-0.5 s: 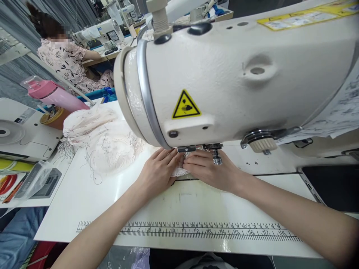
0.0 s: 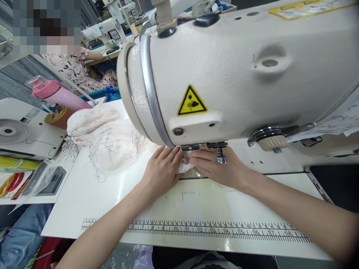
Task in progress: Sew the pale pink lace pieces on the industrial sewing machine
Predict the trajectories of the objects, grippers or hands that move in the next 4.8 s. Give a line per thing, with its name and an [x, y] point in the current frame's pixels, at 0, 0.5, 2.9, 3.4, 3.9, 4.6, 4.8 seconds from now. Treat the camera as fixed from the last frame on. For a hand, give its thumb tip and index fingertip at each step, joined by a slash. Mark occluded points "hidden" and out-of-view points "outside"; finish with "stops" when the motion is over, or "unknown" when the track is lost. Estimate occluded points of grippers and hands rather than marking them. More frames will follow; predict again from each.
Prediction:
pale pink lace piece: [184, 163] [184, 162] [167, 148] [169, 150] [173, 156] stops
left hand: [181, 166]/[185, 148] [180, 168]/[190, 159] [184, 163]/[186, 151] [178, 160]/[183, 162] [171, 168]/[176, 165] [180, 174]/[185, 153] [178, 174]/[185, 154]

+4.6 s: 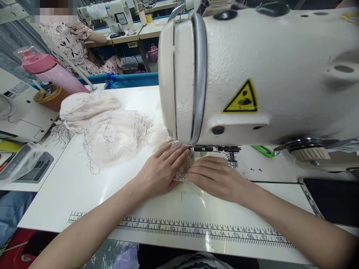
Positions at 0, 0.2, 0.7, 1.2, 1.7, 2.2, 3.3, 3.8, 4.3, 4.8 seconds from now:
pale pink lace piece: [177, 155] [177, 157] [180, 158] [181, 158] [183, 156] [178, 150] [170, 146] [171, 143] [168, 142] [165, 140]
left hand: [182, 174]/[189, 153] [180, 173]/[188, 154] [177, 172]/[188, 153] [184, 171]/[189, 152] [186, 171]/[189, 152] [189, 170]/[194, 159] [180, 159]/[185, 154] [183, 164]/[189, 152] stops

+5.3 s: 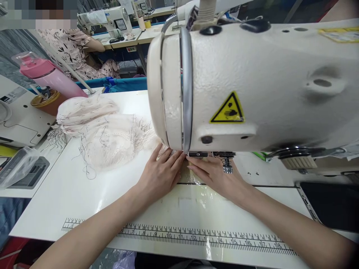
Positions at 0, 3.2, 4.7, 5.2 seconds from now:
pale pink lace piece: [162, 145] [117, 142] stops
pale pink lace piece: hidden [155, 215] [180, 189] [179, 187]
left hand: [180, 167]/[186, 155] [156, 163]/[156, 169] [188, 174]/[192, 157] [188, 173]/[191, 156]
right hand: [197, 169]/[190, 158] [200, 152]/[207, 162] unknown

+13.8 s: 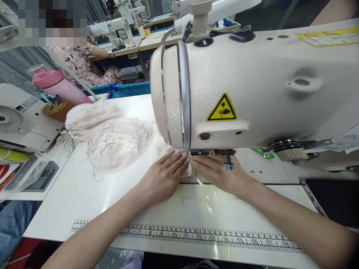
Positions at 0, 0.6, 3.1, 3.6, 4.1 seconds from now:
pale pink lace piece: [178, 158] [174, 152] [168, 148] [166, 148] hidden
left hand: [181, 173]/[190, 162] [178, 169]/[188, 158] [186, 165]/[187, 154] [186, 164]/[187, 153] unknown
right hand: [207, 160]/[194, 162] [201, 164]/[189, 166] [193, 168]/[190, 154] [205, 158]/[196, 152] unknown

